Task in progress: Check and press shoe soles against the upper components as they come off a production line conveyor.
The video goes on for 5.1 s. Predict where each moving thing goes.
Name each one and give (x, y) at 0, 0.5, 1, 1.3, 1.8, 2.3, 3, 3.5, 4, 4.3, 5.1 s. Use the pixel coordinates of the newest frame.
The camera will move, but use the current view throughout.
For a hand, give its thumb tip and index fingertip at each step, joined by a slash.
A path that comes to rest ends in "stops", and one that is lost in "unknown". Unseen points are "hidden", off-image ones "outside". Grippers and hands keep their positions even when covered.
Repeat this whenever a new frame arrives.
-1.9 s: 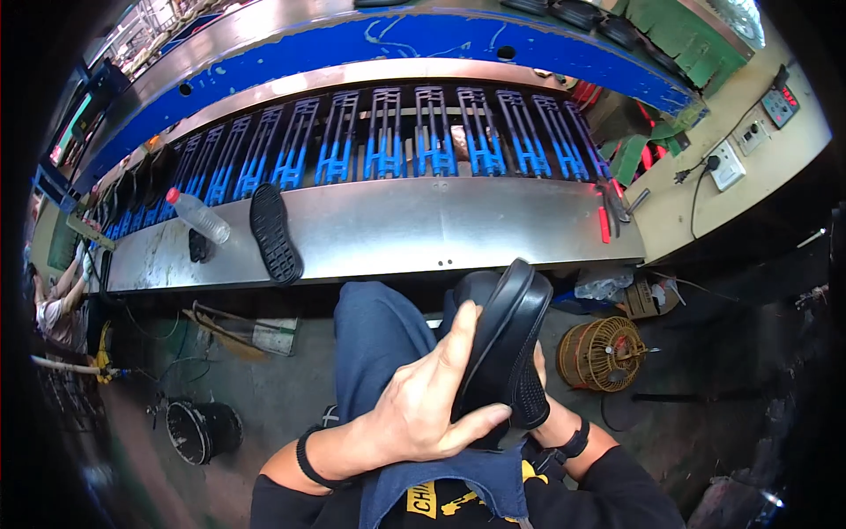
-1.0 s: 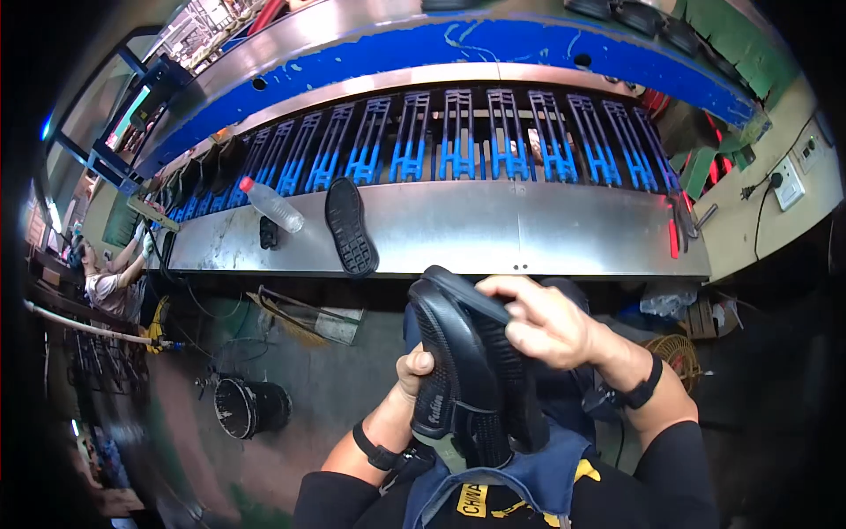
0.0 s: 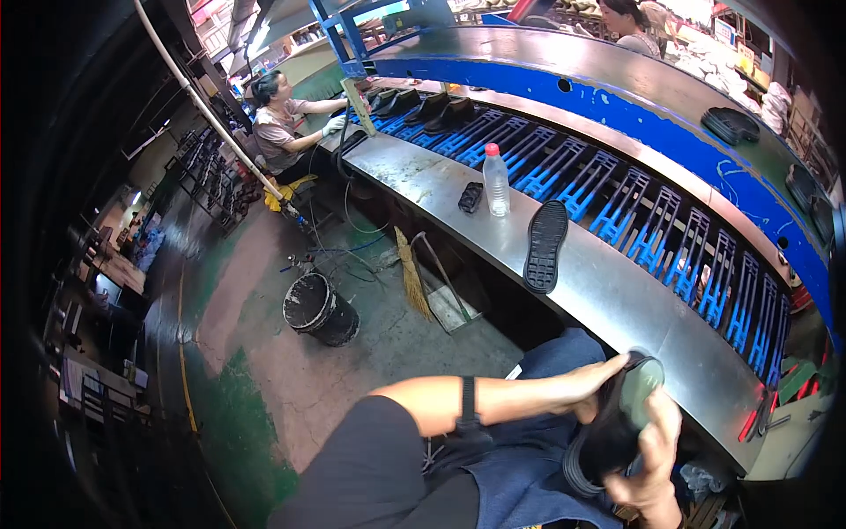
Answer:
black shoe with sole on green last: (616, 423) (623, 410) (620, 411) (640, 383) (640, 374) (676, 389) (615, 413) (631, 459) (677, 336) (605, 226) hidden
left hand: (621, 366)/(612, 390) (647, 362)/(647, 369) (579, 461)/(589, 457) (625, 414)/(632, 391) (631, 379)/(636, 363) (655, 373)/(662, 347) (615, 386)/(615, 362) (574, 466)/(618, 430) (673, 335)/(664, 310) (626, 202)/(615, 198) (718, 251)/(737, 229)
right hand: (610, 460)/(649, 416) (660, 370)/(650, 371) (612, 473)/(620, 463) (640, 414)/(654, 395) (636, 386)/(656, 375) (691, 394)/(677, 365) (619, 408)/(656, 378) (670, 470)/(663, 457) (746, 376)/(734, 370) (780, 363)/(778, 365) (738, 417)/(729, 403)

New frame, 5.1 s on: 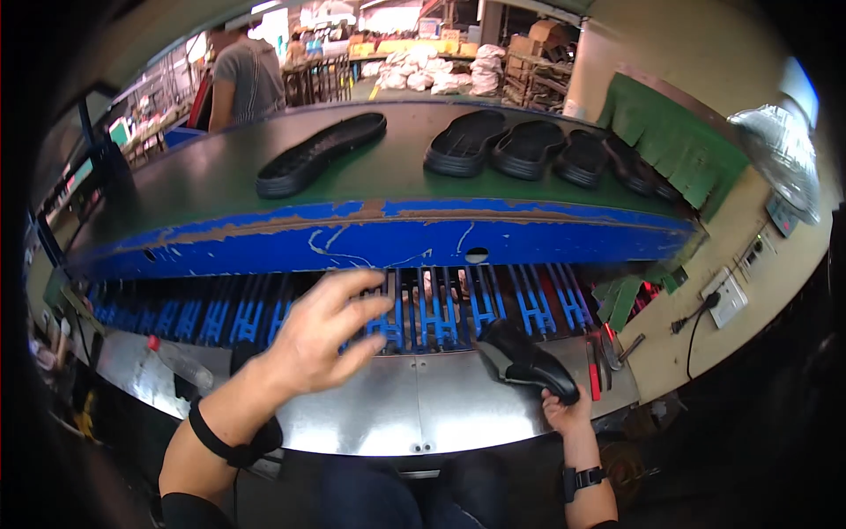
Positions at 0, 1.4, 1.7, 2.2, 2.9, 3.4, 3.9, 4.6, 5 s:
black shoe upper on green last: (526, 361) (485, 366) (483, 363) outside outside outside outside outside outside
black rubber sole: (321, 153) hidden (370, 502) (358, 520) outside outside outside outside outside
left hand: (376, 343)/(385, 302) (584, 261)/(582, 232) outside (330, 467)/(304, 449) outside/(326, 499) outside outside outside outside
right hand: (574, 381)/(553, 380) (499, 405)/(519, 382) (499, 402)/(515, 376) (502, 484)/(490, 466) (513, 528)/outside outside outside outside outside

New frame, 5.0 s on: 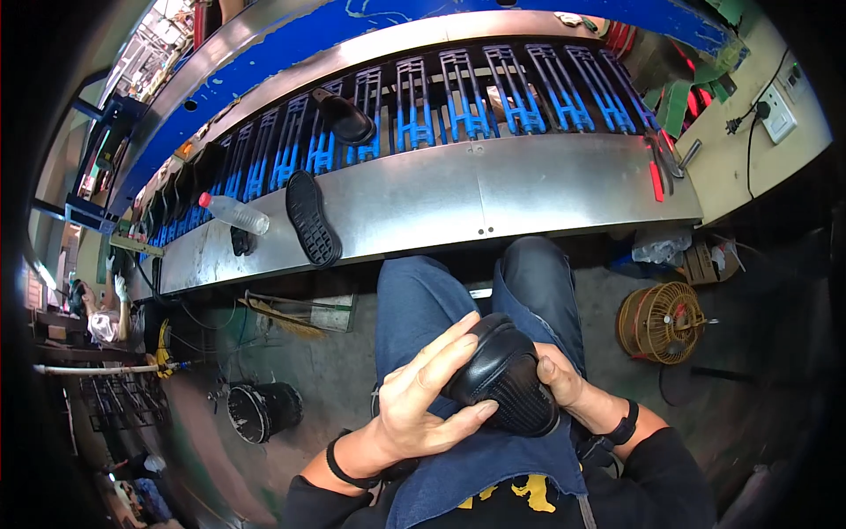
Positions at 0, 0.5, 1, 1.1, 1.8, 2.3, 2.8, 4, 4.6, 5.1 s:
black shoe upper on green last: (506, 381) (553, 332) (558, 340) (557, 341) (410, 352) (424, 369) (432, 360) (483, 286) (479, 250) (485, 248)
black rubber sole: (478, 346) (521, 298) (534, 281) (536, 284) (415, 286) (435, 312) (449, 315) (490, 340) (487, 279) (485, 261)
left hand: (495, 400)/(480, 333) (529, 375)/(497, 294) (510, 337)/(523, 266) (514, 347)/(527, 272) (380, 335)/(412, 264) (405, 316)/(391, 249) (374, 273)/(407, 243) (490, 397)/(487, 390) (481, 296)/(475, 274) (472, 256)/(473, 237)
right hand: (546, 361)/(489, 349) (580, 308)/(513, 305) (583, 303)/(519, 308) (584, 301)/(522, 304) (455, 346)/(453, 281) (470, 338)/(425, 274) (473, 377)/(466, 321) (524, 390)/(528, 375) (501, 291)/(506, 263) (493, 263)/(503, 237)

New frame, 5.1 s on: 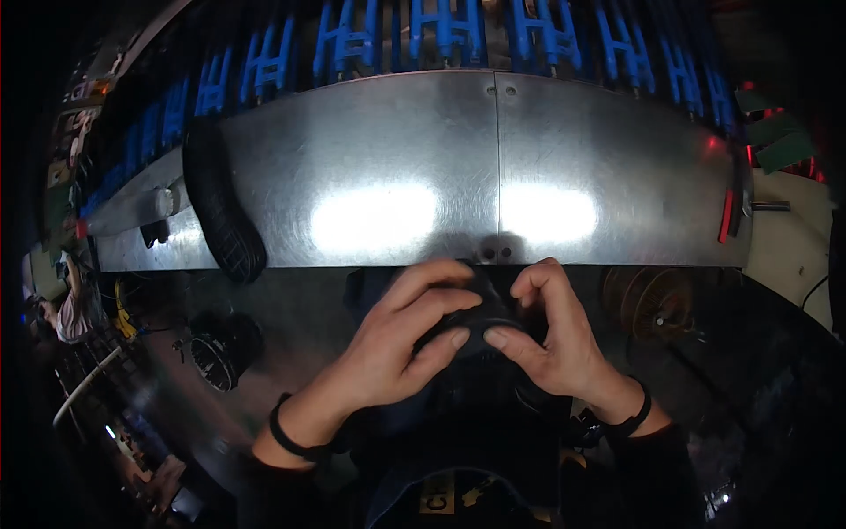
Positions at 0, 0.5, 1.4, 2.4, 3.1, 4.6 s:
black shoe upper on green last: (484, 317) outside (480, 510) (421, 438) (577, 244) hidden
black rubber sole: (481, 346) (483, 524) (493, 386) (422, 334) (556, 259) hidden
left hand: (462, 337)/(467, 302) (465, 524)/(505, 442) (491, 408)/(474, 345) (340, 347)/(394, 312) (520, 283)/(490, 187) unknown
right hand: (492, 341)/(516, 290) (531, 522)/(477, 463) (492, 431)/(519, 317) (507, 417)/(512, 361) (702, 213)/(654, 179) (575, 231)/(607, 197)

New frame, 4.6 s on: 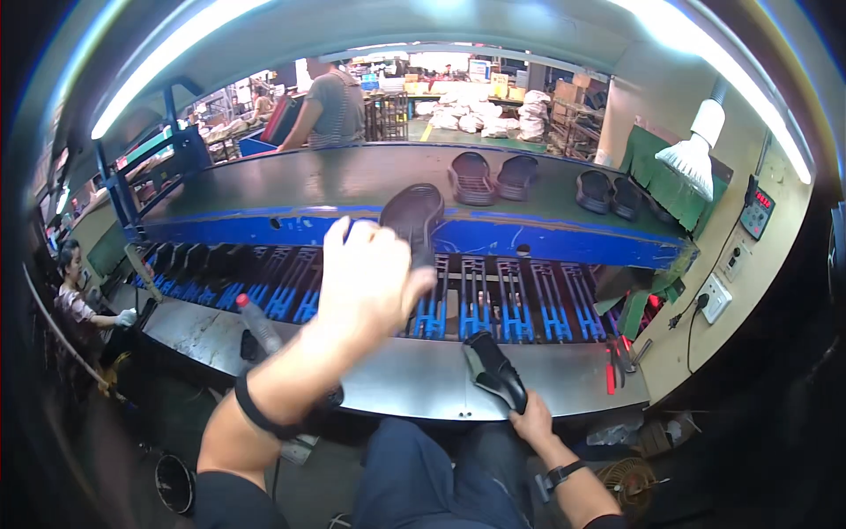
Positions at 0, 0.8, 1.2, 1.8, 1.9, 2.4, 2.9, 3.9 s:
black shoe upper on green last: (496, 372) (505, 487) (501, 477) (460, 523) (458, 523) (458, 518) (462, 523) (505, 486)
black rubber sole: (411, 225) (391, 477) (375, 479) (421, 487) (423, 487) (425, 496) (429, 508) (479, 457)
left hand: (422, 284)/(400, 262) (361, 425)/(364, 422) (321, 419)/(377, 426) (399, 464)/(443, 462) (405, 472)/(446, 465) (411, 477)/(447, 471) (418, 493)/(452, 480) (476, 510)/(471, 447)
right hand: (511, 413)/(525, 391) (527, 451)/(497, 448) (538, 454)/(482, 469) (492, 506)/(450, 507) (491, 509)/(451, 509) (488, 508)/(452, 506) (491, 513)/(456, 514) (524, 466)/(478, 466)

